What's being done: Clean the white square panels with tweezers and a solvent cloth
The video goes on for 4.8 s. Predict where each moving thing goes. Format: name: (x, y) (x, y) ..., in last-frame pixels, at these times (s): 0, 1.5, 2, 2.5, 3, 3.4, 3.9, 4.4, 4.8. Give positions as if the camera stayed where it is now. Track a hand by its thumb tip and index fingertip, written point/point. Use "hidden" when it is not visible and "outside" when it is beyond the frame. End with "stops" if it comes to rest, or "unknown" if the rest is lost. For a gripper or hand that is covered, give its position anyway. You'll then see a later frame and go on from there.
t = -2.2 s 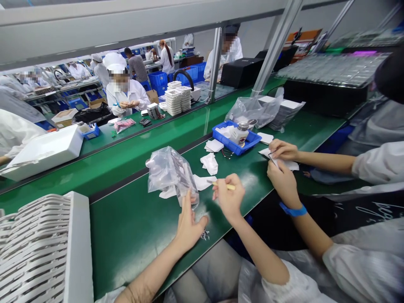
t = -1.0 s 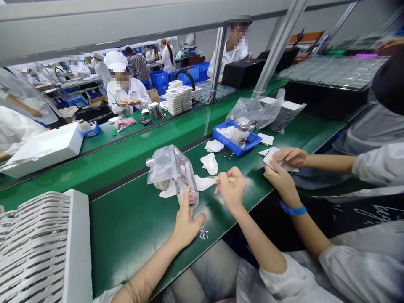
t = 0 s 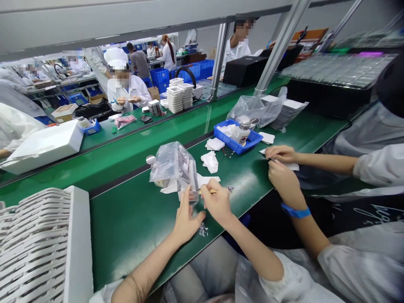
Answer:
wooden tweezers: (208, 192) (217, 183) (221, 185) (218, 185) (206, 192) (199, 195) (207, 189) (198, 195) (211, 186)
left hand: (201, 213)/(190, 184) (199, 211)/(188, 188) (195, 193)/(190, 190) (187, 199)/(185, 196) (185, 198)/(183, 188) (183, 200)/(183, 186) stops
right hand: (206, 183)/(211, 192) (214, 177)/(216, 185) (214, 185)/(220, 187) (211, 184)/(208, 186) (197, 192)/(197, 193) (189, 195)/(199, 195) (197, 184)/(209, 188) (186, 194)/(197, 195) (200, 182)/(212, 187)

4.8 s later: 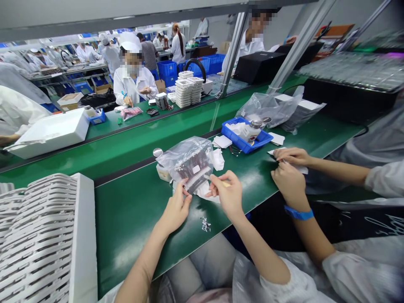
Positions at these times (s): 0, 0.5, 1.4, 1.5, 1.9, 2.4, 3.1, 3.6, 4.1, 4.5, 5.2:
wooden tweezers: (218, 181) (206, 190) (204, 190) (204, 189) (206, 193) (205, 191) (208, 191) (210, 195) (213, 194) (214, 194) (201, 198)
left hand: (189, 195)/(188, 181) (191, 198)/(189, 179) (191, 194)/(189, 180) (190, 194)/(188, 179) (189, 194)/(188, 179) (188, 192)/(186, 177) (190, 188)/(187, 184) (192, 188)/(189, 182) (187, 188)/(184, 185) (193, 189)/(193, 184) (190, 186)/(191, 179)
right hand: (208, 176)/(220, 183) (194, 184)/(204, 190) (195, 186)/(205, 187) (196, 186)/(205, 187) (197, 186)/(205, 190) (197, 183)/(203, 189) (206, 186)/(208, 189) (205, 189)/(204, 188) (208, 187)/(206, 188) (207, 185)/(206, 186) (190, 192)/(189, 197)

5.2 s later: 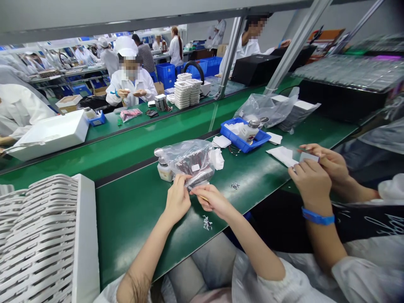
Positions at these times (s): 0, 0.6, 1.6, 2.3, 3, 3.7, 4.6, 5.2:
wooden tweezers: (202, 196) (198, 193) (200, 193) (214, 190) (208, 193) (198, 191) (212, 189) (213, 191)
left hand: (192, 185)/(193, 178) (188, 186)/(192, 179) (184, 189)/(191, 179) (185, 187)/(189, 178) (194, 182)/(194, 178) (192, 183)/(193, 176) (195, 184)/(192, 176) (195, 176)/(193, 175)
right hand: (191, 190)/(191, 195) (187, 184)/(190, 193) (191, 182)/(192, 190) (203, 180)/(204, 187) (199, 186)/(200, 192) (189, 180)/(190, 188) (202, 181)/(202, 187) (202, 182)/(204, 190)

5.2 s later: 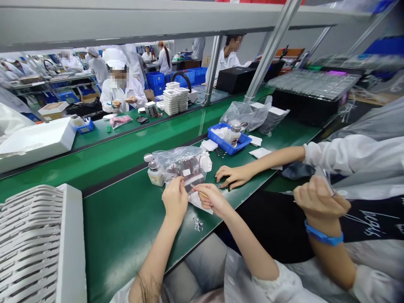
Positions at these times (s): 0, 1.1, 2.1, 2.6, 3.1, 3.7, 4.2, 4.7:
wooden tweezers: (201, 193) (193, 194) (194, 194) (194, 192) (194, 191) (210, 193) hidden hidden
left hand: (185, 180)/(183, 179) (184, 184)/(183, 176) (183, 185)/(182, 178) (184, 186)/(182, 177) (183, 186)/(181, 176) (183, 185)/(178, 175) (179, 183)/(175, 175) (179, 188)/(173, 181)
right hand: (191, 185)/(193, 192) (184, 189)/(186, 194) (185, 184)/(186, 193) (186, 182)/(186, 189) (187, 181)/(187, 189) (202, 181)/(202, 186) unknown

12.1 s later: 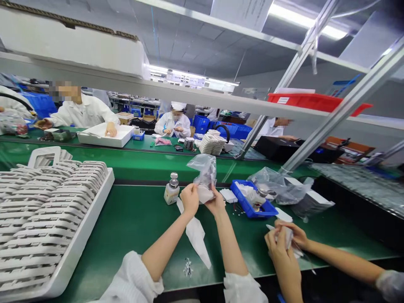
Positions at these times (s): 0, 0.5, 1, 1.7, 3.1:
clear plastic bag of panels: (205, 178) (193, 180) (193, 178) (192, 179) (194, 173)
left hand: (197, 186)/(194, 184) (193, 181)/(188, 177) (194, 180)/(190, 176) (190, 188)/(187, 186) (189, 183)/(187, 183)
right hand: (257, 222)/(248, 217) (198, 184)/(196, 183) (200, 190)/(200, 190) (201, 197)/(200, 197) (200, 196)/(202, 187)

